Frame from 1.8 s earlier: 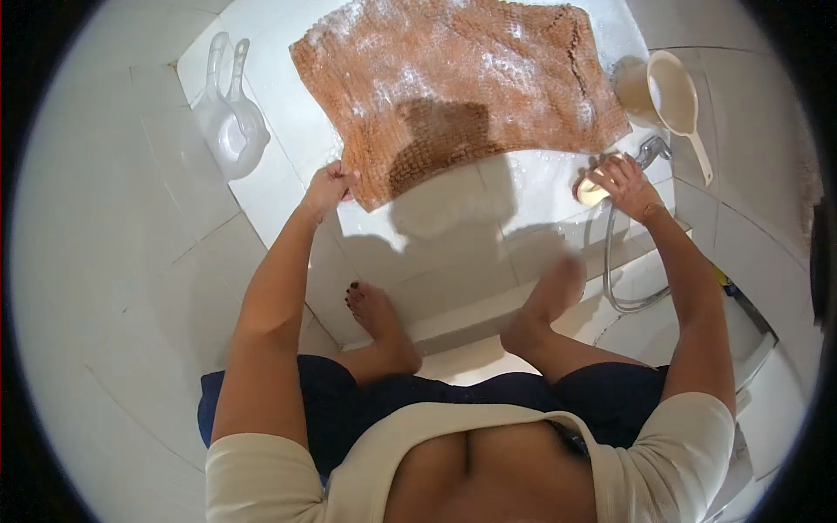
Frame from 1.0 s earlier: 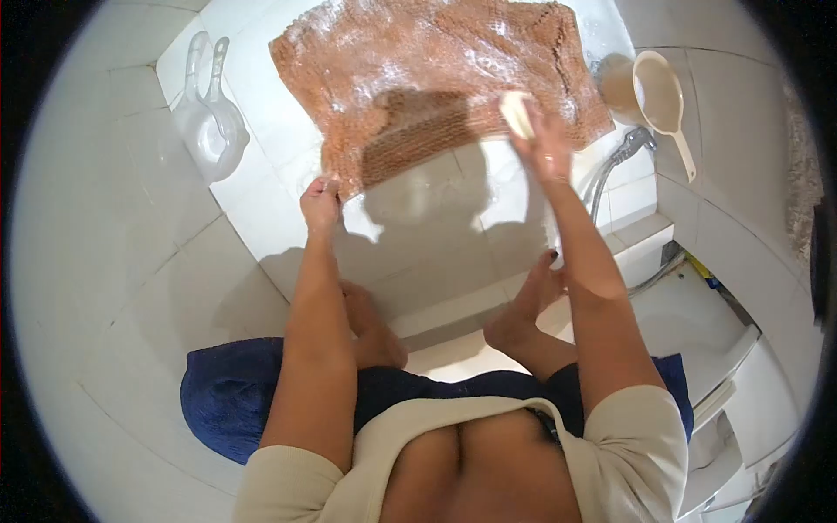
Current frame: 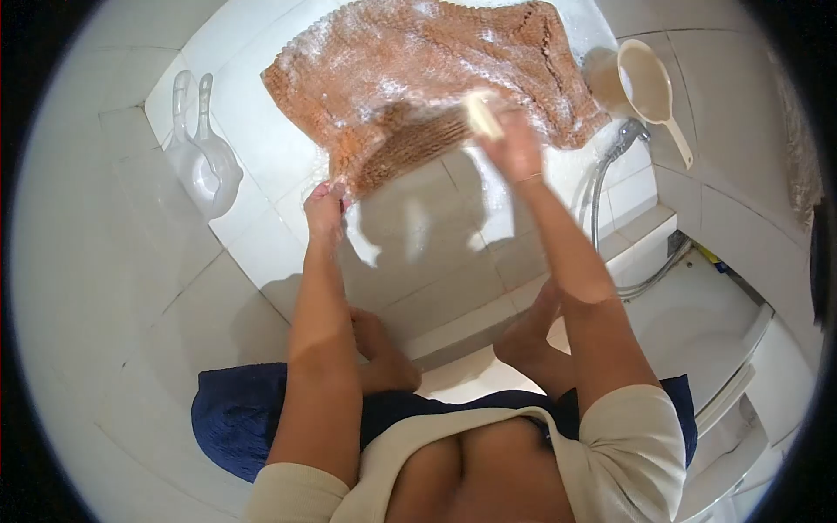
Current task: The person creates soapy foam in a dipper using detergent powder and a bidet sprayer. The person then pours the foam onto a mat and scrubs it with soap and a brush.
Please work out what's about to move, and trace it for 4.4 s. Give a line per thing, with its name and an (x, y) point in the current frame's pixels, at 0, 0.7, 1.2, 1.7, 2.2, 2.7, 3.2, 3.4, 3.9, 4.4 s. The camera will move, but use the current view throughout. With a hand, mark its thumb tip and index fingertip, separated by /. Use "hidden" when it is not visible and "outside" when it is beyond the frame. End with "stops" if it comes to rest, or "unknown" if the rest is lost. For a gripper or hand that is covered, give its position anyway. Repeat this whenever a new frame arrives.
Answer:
cream scrub brush: (485, 116) (521, 109) (557, 120) (555, 110) (330, 190) (467, 87) (459, 35) (319, 166) (322, 195) (368, 145)
orange-brown textured mat: (429, 81) (427, 80) (426, 80) (427, 84) (422, 95) (420, 99) (419, 95) (421, 93) (436, 95) (436, 95)
left hand: (343, 181)/(343, 182) (336, 185)/(336, 185) (336, 185)/(329, 182) (328, 194)/(334, 194) (327, 201)/(320, 205) (317, 207)/(311, 213) (317, 209)/(307, 217) (314, 209)/(305, 215) (314, 210)/(304, 218) (315, 210)/(308, 223)
right hand: (475, 138)/(491, 110) (491, 128)/(512, 104) (528, 127)/(555, 105) (532, 122)/(553, 97) (351, 212)/(352, 178) (438, 116)/(459, 94) (436, 56)/(450, 40) (334, 162)/(338, 138) (345, 180)/(351, 155) (379, 157)/(387, 137)

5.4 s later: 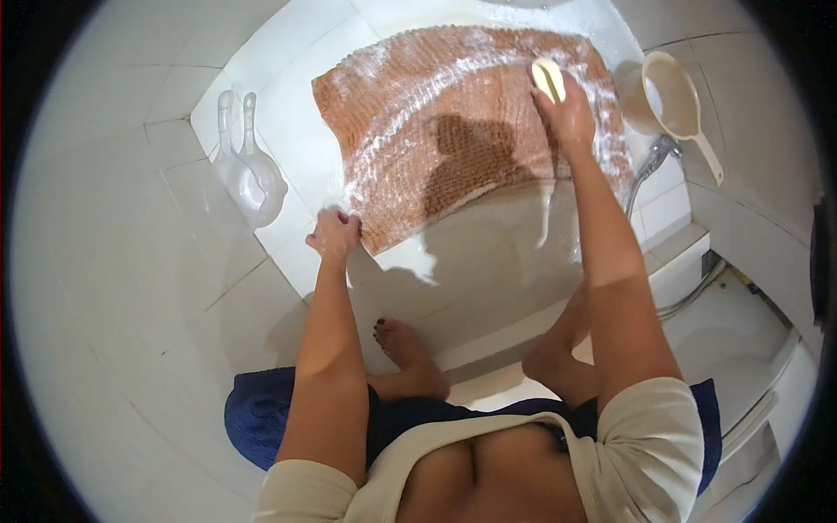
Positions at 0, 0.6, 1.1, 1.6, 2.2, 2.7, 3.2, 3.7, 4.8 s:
cream scrub brush: (549, 81) (358, 177) (358, 171) (350, 156) (342, 142) (373, 101) (446, 135) (519, 144) (441, 71)
left hand: (355, 214)/(344, 212) (360, 197)/(348, 196) (355, 200)/(342, 200) (355, 198)/(345, 204) (355, 201)/(350, 203) (351, 201)/(347, 205) (354, 198)/(345, 196) (479, 175)/(463, 162) (472, 97)/(452, 87)
right hand: (533, 91)/(556, 71) (369, 186)/(371, 156) (383, 162)/(393, 142) (370, 141)/(384, 127) (348, 150)/(336, 125) (383, 118)/(377, 96) (441, 141)/(460, 141) (514, 149)/(520, 147) (556, 168)/(567, 142)

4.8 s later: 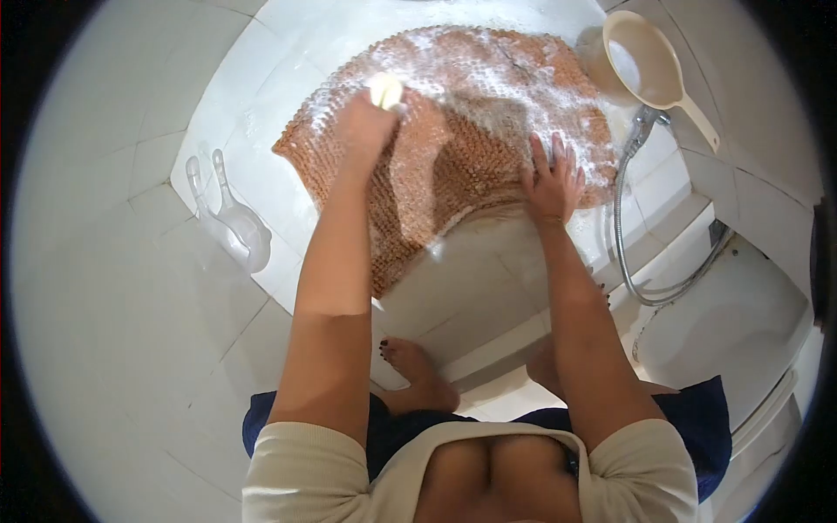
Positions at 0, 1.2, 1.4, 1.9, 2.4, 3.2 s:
cream scrub brush: (383, 94) (427, 115) (393, 141) (464, 166) (477, 174) (407, 56)
left hand: (420, 114)/(400, 107) (444, 137)/(419, 128) (410, 171)/(390, 156) (479, 182)/(458, 161) (486, 172)/(475, 155) (431, 74)/(405, 73)

